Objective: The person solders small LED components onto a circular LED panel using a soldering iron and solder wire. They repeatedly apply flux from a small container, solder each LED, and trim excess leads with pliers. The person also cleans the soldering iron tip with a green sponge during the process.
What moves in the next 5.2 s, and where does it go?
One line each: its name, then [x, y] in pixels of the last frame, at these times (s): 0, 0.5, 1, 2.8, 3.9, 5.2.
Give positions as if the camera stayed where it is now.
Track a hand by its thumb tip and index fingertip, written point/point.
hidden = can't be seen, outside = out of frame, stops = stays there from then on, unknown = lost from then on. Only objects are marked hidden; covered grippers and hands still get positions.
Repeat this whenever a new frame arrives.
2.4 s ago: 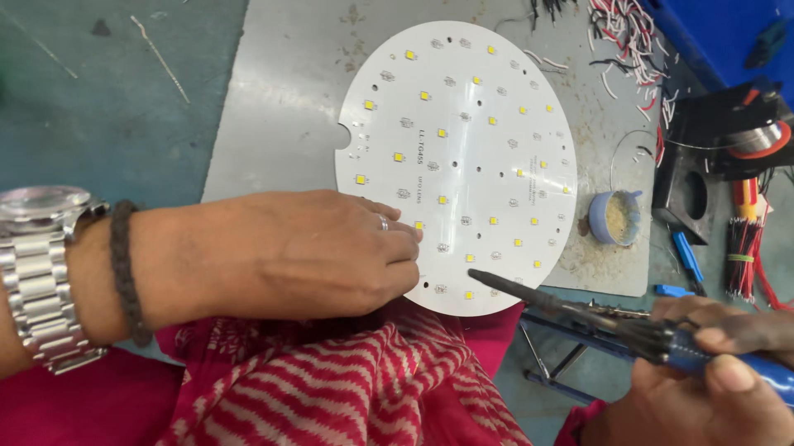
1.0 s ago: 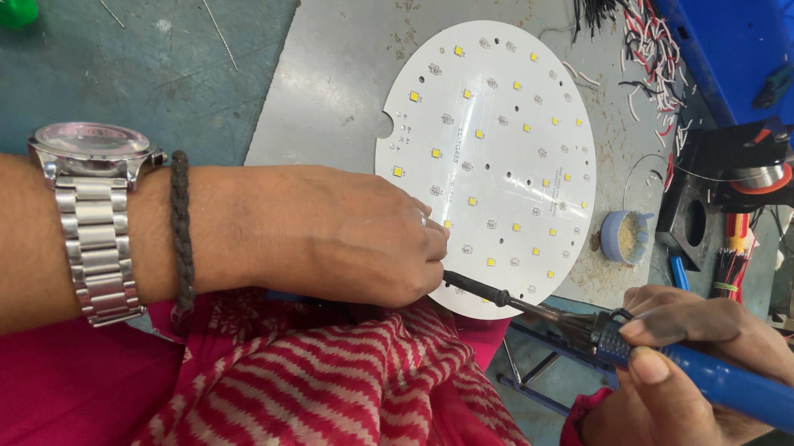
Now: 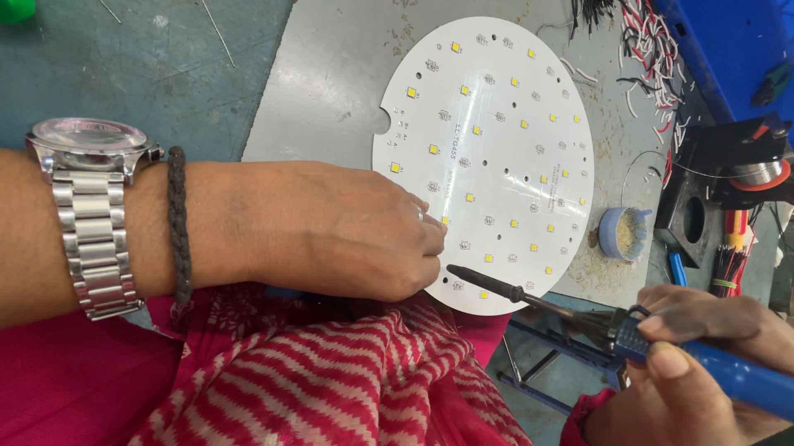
blue-handled soldering iron: [627, 336] [626, 340] [603, 333] hidden hidden hidden
blue-handled cutting pliers: [676, 269] [676, 269] [676, 269] [676, 269] [679, 299] [509, 294]
left hand: [393, 272]/[395, 255] [392, 266]/[386, 247] [392, 268]/[394, 254] [344, 259]/[381, 239] [367, 264]/[405, 247] [405, 270]/[399, 265]
right hand: [650, 347]/[665, 366] [641, 332]/[666, 343] [633, 338]/[683, 317] outside [644, 302]/[685, 285] [679, 367]/[628, 283]

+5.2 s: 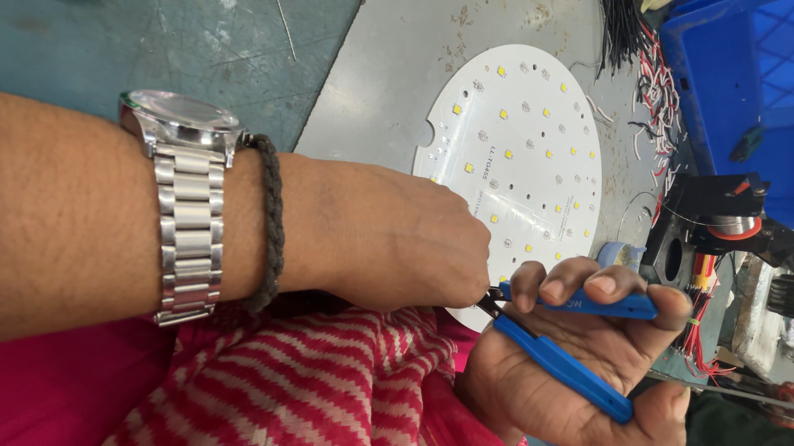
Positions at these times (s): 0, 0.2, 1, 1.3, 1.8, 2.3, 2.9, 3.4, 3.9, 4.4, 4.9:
blue-handled cutting pliers: [558, 328] [557, 330] [664, 383] [670, 338] [655, 328] stops
small blue flux container: [620, 256] [620, 256] [620, 256] [620, 256] [620, 256] [620, 256] [614, 267] [618, 268] [618, 313] [569, 320] [633, 295]
thin bare wire piece: hidden hidden hidden hidden hidden hidden [456, 305] hidden hidden hidden [517, 303]
left hand: [424, 284]/[416, 278] [425, 285]/[414, 280] [414, 280]/[410, 278] [418, 282]/[403, 268] [437, 301]/[435, 289] [441, 305]/[442, 293] [439, 303]/[434, 293] [432, 300]/[425, 290] [502, 324]/[495, 311] [490, 343]/[493, 318] [480, 329]/[472, 315]
right hand: [683, 405]/[643, 322] [681, 406]/[636, 323] outside/[743, 380] [669, 346]/[702, 332] [662, 321]/[694, 315] [656, 341]/[658, 324] [557, 288]/[665, 277] [555, 279]/[668, 268] [519, 306]/[692, 336] [460, 317]/[654, 350] [554, 287]/[705, 307]

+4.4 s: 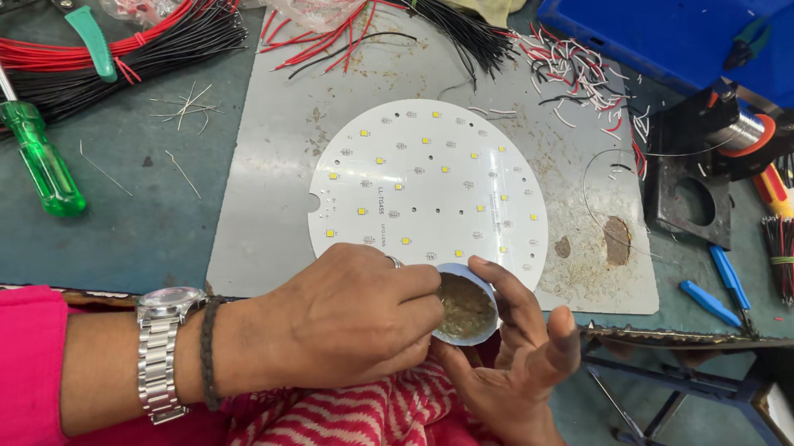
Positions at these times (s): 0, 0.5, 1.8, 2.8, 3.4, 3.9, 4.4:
small blue flux container: [462, 305] [567, 259] [554, 271] [599, 240] stops
left hand: [419, 349]/[405, 325] [403, 338]/[385, 328] [407, 301]/[403, 309] [380, 311]/[379, 313] [361, 328]/[351, 313] [377, 336]/[371, 321] [376, 337]/[379, 324]
right hand: [428, 338]/[559, 306] [529, 280]/[678, 241] [524, 295]/[658, 238] [565, 254]/[696, 207] unknown

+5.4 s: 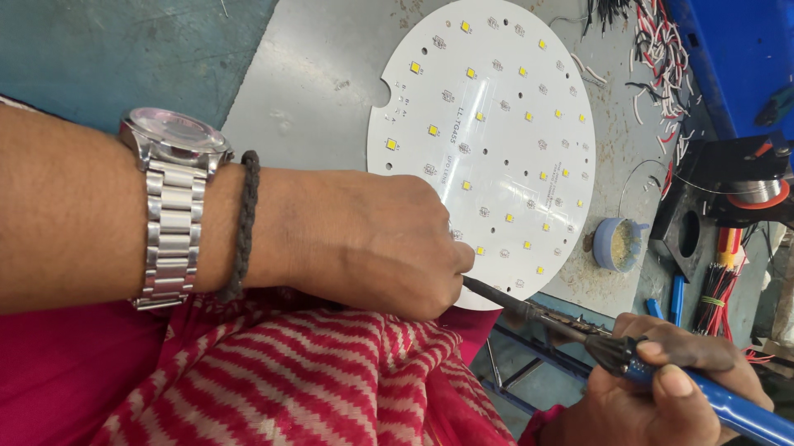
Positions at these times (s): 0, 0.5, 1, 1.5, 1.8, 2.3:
blue-handled soldering iron: [624, 359] [618, 367] [612, 366] [610, 367] [623, 371] [617, 373]
right hand: [687, 366]/[662, 374] [657, 381]/[644, 357] [637, 376]/[638, 356] [633, 377]/[637, 357] [649, 379]/[646, 364] [643, 377]/[643, 360]

